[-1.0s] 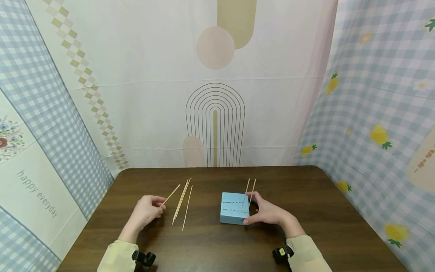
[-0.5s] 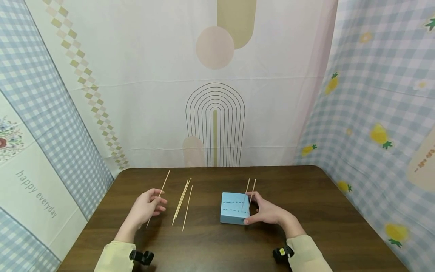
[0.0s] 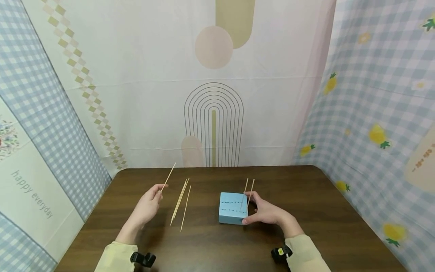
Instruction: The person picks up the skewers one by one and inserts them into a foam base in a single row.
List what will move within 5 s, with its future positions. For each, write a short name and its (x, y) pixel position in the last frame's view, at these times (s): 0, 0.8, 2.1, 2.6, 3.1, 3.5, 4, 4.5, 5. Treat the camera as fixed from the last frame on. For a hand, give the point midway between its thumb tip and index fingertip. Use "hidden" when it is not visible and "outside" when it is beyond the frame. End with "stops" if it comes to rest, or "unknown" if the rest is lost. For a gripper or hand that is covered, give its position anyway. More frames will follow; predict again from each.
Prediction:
bamboo skewer: (164, 186) (200, 176) (233, 185) (236, 185) (236, 187) (236, 189) (240, 193) stops
left hand: (167, 188) (204, 181) (237, 190) (239, 192) (239, 194) (240, 197) (241, 202) stops

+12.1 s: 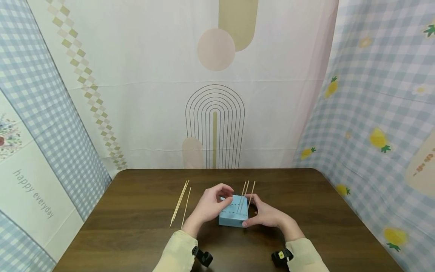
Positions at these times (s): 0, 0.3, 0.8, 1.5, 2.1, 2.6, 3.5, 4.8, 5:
bamboo skewer: hidden hidden hidden (179, 202) (179, 202) (177, 201) (176, 201) (165, 186) (168, 185)
left hand: (235, 195) (219, 192) (187, 194) (179, 203) (179, 202) (176, 203) (173, 203) (171, 189) (173, 187)

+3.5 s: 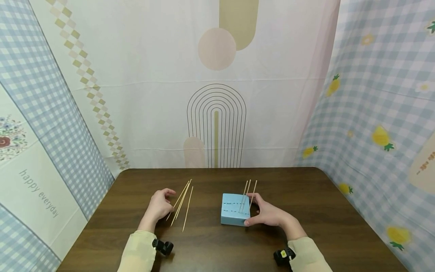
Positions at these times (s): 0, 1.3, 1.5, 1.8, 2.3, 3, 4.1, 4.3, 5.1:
bamboo skewer: (178, 200) (168, 185) (171, 184) (172, 182) (184, 179) (198, 174) (227, 183) (232, 187) (235, 189)
left hand: (175, 202) (173, 188) (175, 186) (177, 186) (189, 182) (204, 178) (232, 189) (236, 191) (239, 193)

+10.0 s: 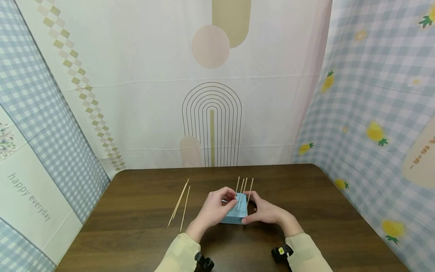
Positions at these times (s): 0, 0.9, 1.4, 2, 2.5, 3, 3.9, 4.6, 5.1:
left hand: (239, 199) (239, 200) (239, 199) (228, 192) (185, 195) (179, 203) (174, 203) (172, 203) (169, 202)

